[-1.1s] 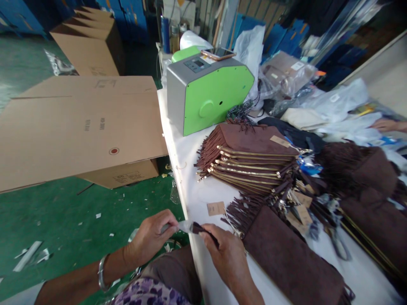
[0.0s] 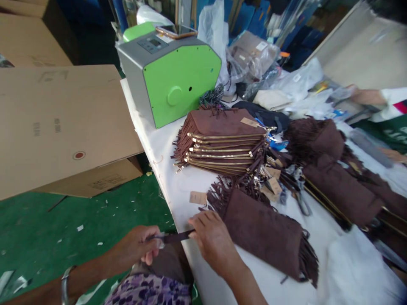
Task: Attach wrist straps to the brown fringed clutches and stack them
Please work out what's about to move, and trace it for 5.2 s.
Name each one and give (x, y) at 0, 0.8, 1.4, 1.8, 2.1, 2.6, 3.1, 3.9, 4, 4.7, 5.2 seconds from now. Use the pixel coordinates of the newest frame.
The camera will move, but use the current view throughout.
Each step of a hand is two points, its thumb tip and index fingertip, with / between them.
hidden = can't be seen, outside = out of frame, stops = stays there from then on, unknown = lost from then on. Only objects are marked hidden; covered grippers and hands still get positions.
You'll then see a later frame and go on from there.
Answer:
brown wrist strap: (174, 238) (182, 247) (186, 254) (184, 253) (188, 254) (189, 247) (184, 258) (188, 267) (188, 263) (192, 264) (195, 257)
clear plastic sleeve: (155, 239) (155, 265) (164, 268) (159, 268) (179, 260) (154, 271) (154, 280) (165, 283) (165, 277) (179, 275) (179, 266)
kraft paper hang tag: (198, 198) (188, 211) (189, 217) (186, 225) (195, 209) hidden hidden hidden hidden hidden hidden
left hand: (163, 242)/(157, 251) (183, 247)/(175, 260) (194, 247)/(182, 265) (189, 244)/(179, 264) (191, 249)/(180, 270) (195, 237)/(186, 255) (205, 240)/(196, 258) (207, 264)/(205, 255) (205, 265)/(202, 251) (218, 255)/(213, 246) (218, 248)/(213, 240)
right hand: (191, 235)/(188, 227) (202, 241)/(198, 240) (202, 232)/(204, 228) (196, 221)/(197, 220) (205, 211)/(206, 213) (213, 241)/(204, 237) (213, 242)/(206, 245) (215, 245)/(210, 251) (216, 246)/(212, 254) (216, 244)/(210, 247) (225, 253)/(220, 239)

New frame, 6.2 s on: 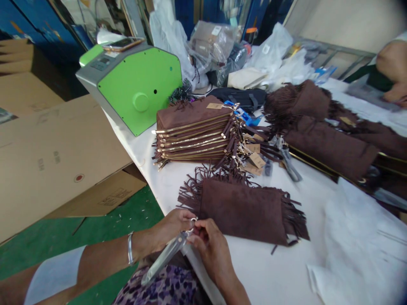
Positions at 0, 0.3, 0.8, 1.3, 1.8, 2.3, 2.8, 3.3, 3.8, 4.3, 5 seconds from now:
brown wrist strap: (173, 247) (174, 243) (171, 247) (169, 245) (172, 247) (172, 247) (171, 253) (163, 243) (164, 246) (169, 241) (166, 246)
clear plastic sleeve: (163, 258) (161, 254) (161, 256) (159, 253) (164, 256) (167, 251) (166, 257) (157, 246) (160, 248) (164, 243) (162, 247)
left hand: (201, 224)/(198, 221) (201, 216)/(197, 222) (197, 214)/(195, 220) (198, 217)/(196, 229) (196, 228)/(198, 227) (194, 226)/(196, 225) (199, 232)/(195, 225) (180, 236)/(176, 241) (188, 241)/(186, 239) (187, 236)/(188, 238) (181, 242)/(179, 247)
right hand: (197, 238)/(195, 229) (199, 230)/(194, 219) (200, 228)/(193, 221) (199, 225)/(194, 225) (202, 225)/(195, 221) (199, 232)/(195, 211) (199, 237)/(192, 229) (195, 232)/(195, 229) (195, 233)/(194, 232) (198, 231)/(193, 227) (200, 227)/(195, 228)

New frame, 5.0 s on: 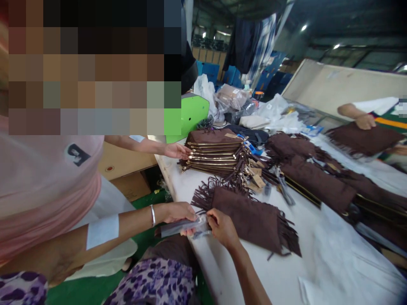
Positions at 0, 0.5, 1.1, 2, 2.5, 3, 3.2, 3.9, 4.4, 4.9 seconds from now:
brown wrist strap: (184, 225) (183, 226) (179, 230) (179, 233) (178, 232) (175, 231) (176, 233) (175, 237) (175, 240) (180, 234)
clear plastic sleeve: (182, 226) (180, 227) (176, 232) (176, 234) (176, 234) (173, 232) (173, 235) (173, 239) (172, 242) (177, 236)
kraft paper hang tag: (186, 231) (186, 232) hidden hidden hidden (187, 232) hidden hidden hidden (196, 239)
left hand: (200, 220)/(195, 228) (199, 223)/(194, 226) (191, 227)/(196, 226) (184, 231)/(190, 225) (190, 228)/(193, 227) (188, 226)/(191, 227) (190, 229)/(191, 231) (198, 213)/(202, 208) (191, 234)/(191, 239) (192, 230)/(189, 237)
right hand: (211, 218)/(207, 219) (211, 223)/(205, 212) (200, 228)/(194, 225) (197, 226)/(196, 229) (198, 226)/(196, 228) (203, 231)/(193, 227) (203, 230)/(193, 228) unknown

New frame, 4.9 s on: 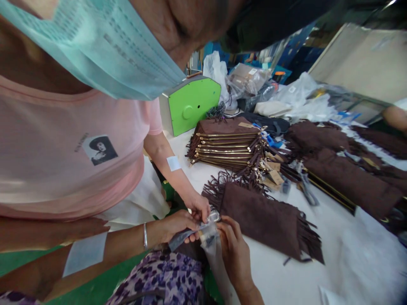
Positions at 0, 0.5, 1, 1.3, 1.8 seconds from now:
right hand: (223, 232)/(216, 227) (226, 233)/(219, 230) (227, 233)/(221, 230) (229, 231)/(222, 227) (215, 223)/(206, 215)

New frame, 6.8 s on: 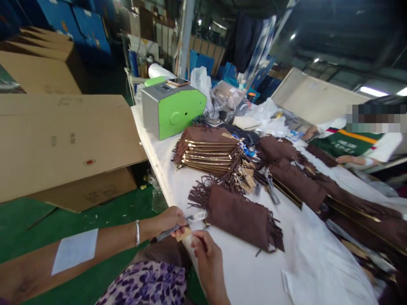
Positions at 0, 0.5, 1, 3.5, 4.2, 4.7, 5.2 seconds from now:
brown wrist strap: (174, 228) (171, 228) (173, 234) (176, 242) (176, 242) (177, 245) (173, 237)
clear plastic sleeve: (172, 230) (168, 230) (170, 236) (174, 245) (174, 246) (174, 248) (170, 240)
left hand: (187, 224)/(185, 228) (181, 226)/(184, 229) (185, 228)/(186, 230) (188, 224)/(186, 234) (189, 228)/(188, 235) (190, 226)/(186, 238) (189, 223)/(184, 236)
right hand: (196, 240)/(191, 240) (187, 224)/(182, 226) (190, 227)/(190, 216) unknown

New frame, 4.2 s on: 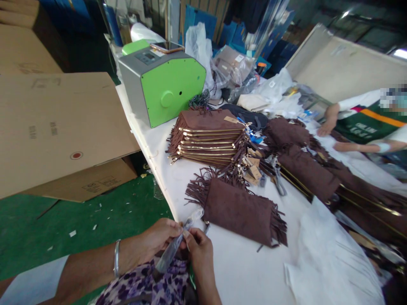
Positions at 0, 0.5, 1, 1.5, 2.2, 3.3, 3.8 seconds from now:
clear plastic sleeve: (170, 252) (171, 253) (165, 246) (161, 249) (163, 248) (166, 254) hidden
kraft paper hang tag: hidden hidden (188, 242) (176, 225) (174, 224) (175, 225) hidden
left hand: (186, 231)/(186, 237) (188, 229)/(184, 240) (186, 228)/(181, 240) (183, 232)/(179, 239) (178, 231)/(178, 243) (177, 238)/(178, 243) unknown

